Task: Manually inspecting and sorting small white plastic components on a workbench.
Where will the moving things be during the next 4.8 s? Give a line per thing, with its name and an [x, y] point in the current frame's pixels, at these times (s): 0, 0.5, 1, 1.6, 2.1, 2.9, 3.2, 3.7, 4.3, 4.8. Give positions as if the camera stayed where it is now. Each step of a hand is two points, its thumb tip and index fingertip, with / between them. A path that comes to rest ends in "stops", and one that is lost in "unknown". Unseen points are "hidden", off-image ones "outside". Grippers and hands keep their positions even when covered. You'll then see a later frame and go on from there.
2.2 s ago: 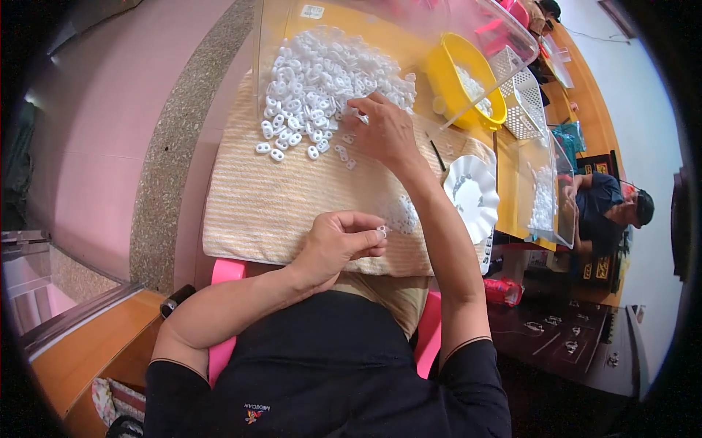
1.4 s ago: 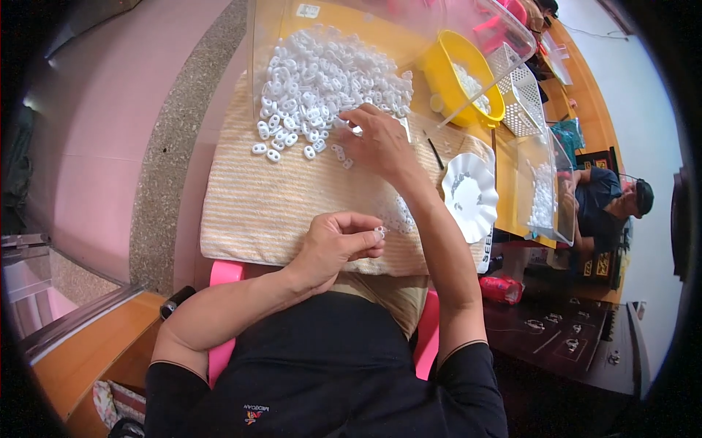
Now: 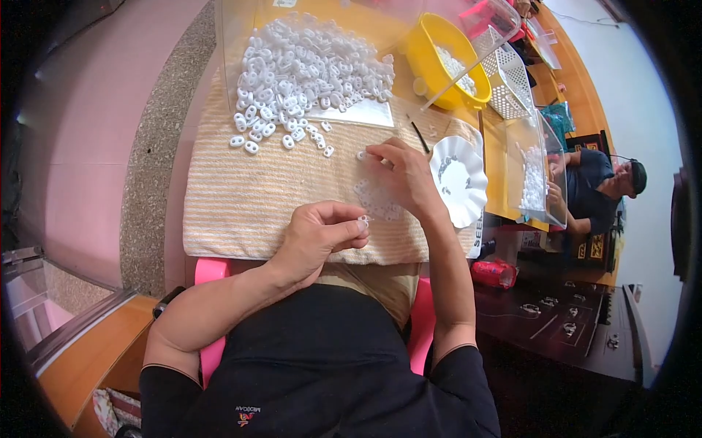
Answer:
white oval two-hole plastic shell: [361, 155] [365, 161] [368, 167] [366, 168] [368, 181] [370, 204] [370, 206] [369, 209] [365, 212] [364, 214]
right hand: [377, 164]/[375, 151] [369, 167]/[375, 160] [385, 158]/[385, 149] [373, 171]/[373, 161] [375, 171]/[371, 162] [375, 212]/[370, 192] [374, 215]/[368, 195] [374, 218]/[366, 197] [370, 221]/[362, 202] [371, 221]/[363, 203]

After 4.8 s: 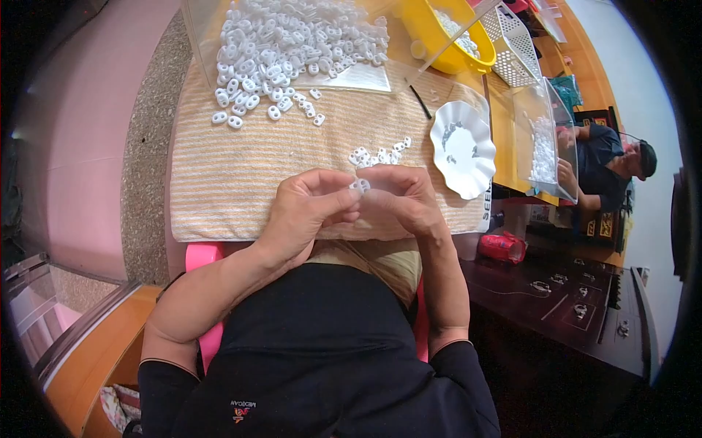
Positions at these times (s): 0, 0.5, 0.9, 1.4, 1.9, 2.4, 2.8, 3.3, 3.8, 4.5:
small white plastic insert: [355, 187] [358, 188] [359, 190] [364, 193] [364, 203] [369, 204] hidden hidden hidden hidden
white oval two-hole plastic shell: [362, 186] [364, 187] [365, 190] [368, 194] [366, 203] [369, 203] hidden hidden hidden hidden
left hand: [354, 190]/[356, 184] [355, 192]/[355, 188] [359, 193]/[356, 191] [362, 199]/[354, 197] [363, 207]/[354, 206] [360, 207]/[353, 205] [360, 199]/[362, 195] [358, 199]/[358, 190] [356, 198]/[356, 187] [354, 195]/[354, 183]
right hand: [369, 194]/[360, 174] [371, 198]/[361, 178] [369, 199]/[361, 181] [370, 204]/[361, 191] [367, 215]/[359, 196] [368, 214]/[369, 202] [424, 167]/[433, 162] [494, 63]/[500, 58] [448, 362]/[445, 329] unknown

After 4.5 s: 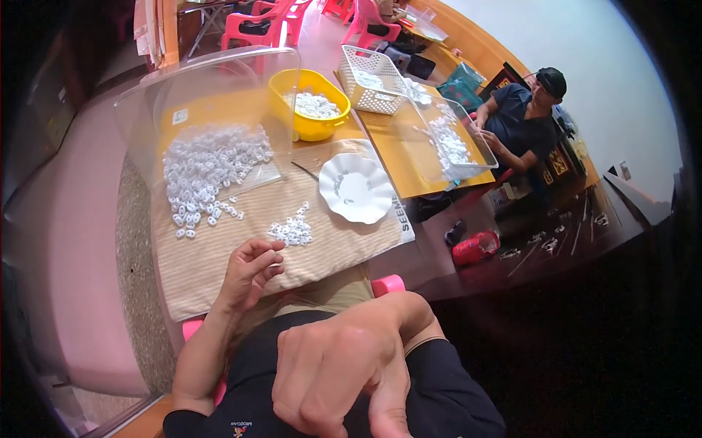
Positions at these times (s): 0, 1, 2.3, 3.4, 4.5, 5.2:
left hand: [271, 254]/[269, 247] [269, 253]/[269, 247] [276, 252]/[280, 246] [219, 254]/[277, 241] [233, 239]/[241, 238] [239, 239]/[247, 239]
right hand: outside [490, 418]/outside [314, 250]/[312, 262] [251, 281]/[265, 275] [262, 211]/[262, 205] [280, 228]/[278, 223]

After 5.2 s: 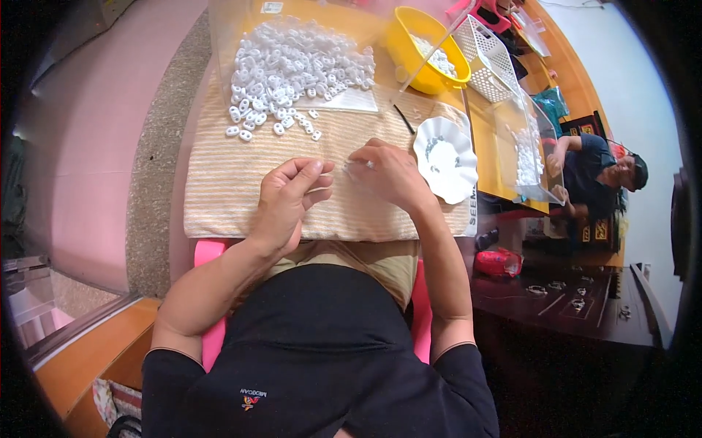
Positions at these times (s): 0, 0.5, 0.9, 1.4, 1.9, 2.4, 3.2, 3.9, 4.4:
small white plastic insert: hidden hidden [339, 176] [340, 185] [350, 190] [352, 196] stops
left hand: [316, 163]/[324, 166] [323, 168]/[329, 166] [331, 176]/[337, 177] [335, 179]/[337, 183] [343, 185]/[346, 188] [346, 193]/[347, 192] [347, 195]/[347, 193] stops
right hand: [360, 168]/[357, 161] [356, 169]/[360, 163] [342, 188]/[346, 180] [394, 181]/[395, 173] [444, 166]/[443, 158] [438, 164]/[437, 160] [446, 162]/[442, 157] [440, 164]/[442, 163] [440, 164]/[440, 164]

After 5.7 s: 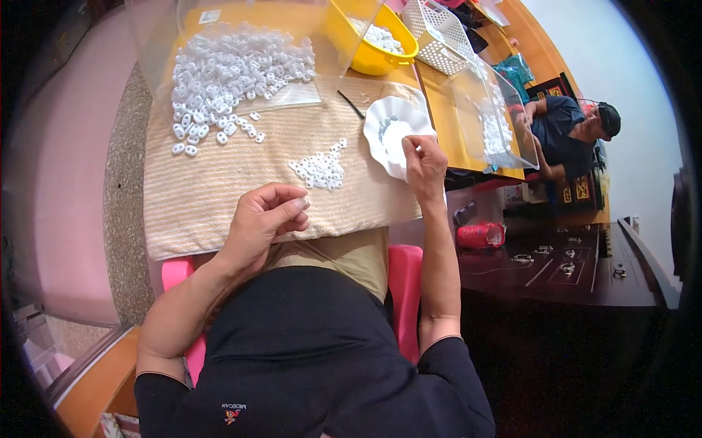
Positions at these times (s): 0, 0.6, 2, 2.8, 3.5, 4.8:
small white plastic insert: [306, 200] [301, 197] [306, 203] [307, 205] [308, 207] [310, 214]
left hand: [301, 201]/[304, 196] [300, 200]/[302, 192] [304, 207]/[308, 197] [304, 209]/[310, 200] [305, 210]/[310, 202] [309, 217]/[314, 208]
right hand: [409, 139]/[411, 138] [419, 146]/[414, 149] [319, 201]/[314, 201] [320, 201]/[314, 202] [321, 200]/[315, 202] [318, 206]/[317, 214]

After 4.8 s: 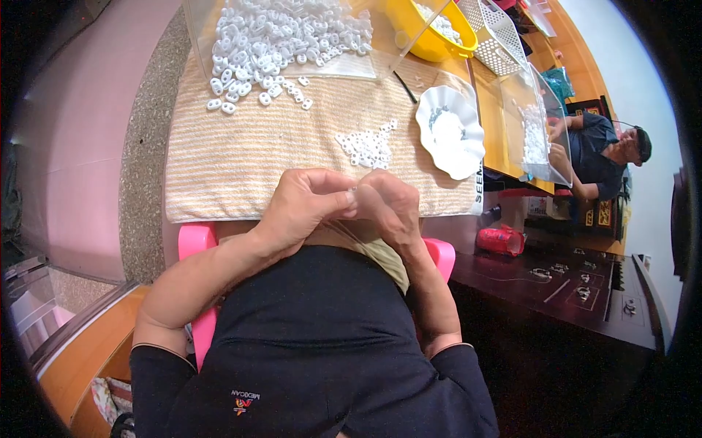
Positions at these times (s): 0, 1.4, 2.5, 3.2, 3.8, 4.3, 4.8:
small white plastic insert: [353, 193] [352, 190] [352, 182] [341, 166] stops
left hand: [351, 196]/[357, 187] [351, 194]/[356, 185] [349, 186]/[353, 178] [337, 168]/[341, 158] stops
right hand: [362, 186]/[359, 194] [362, 190]/[363, 191] [377, 182]/[373, 175] [316, 90]/[317, 84] [280, 69]/[281, 65] [308, 74]/[310, 72] [288, 82]/[294, 76]

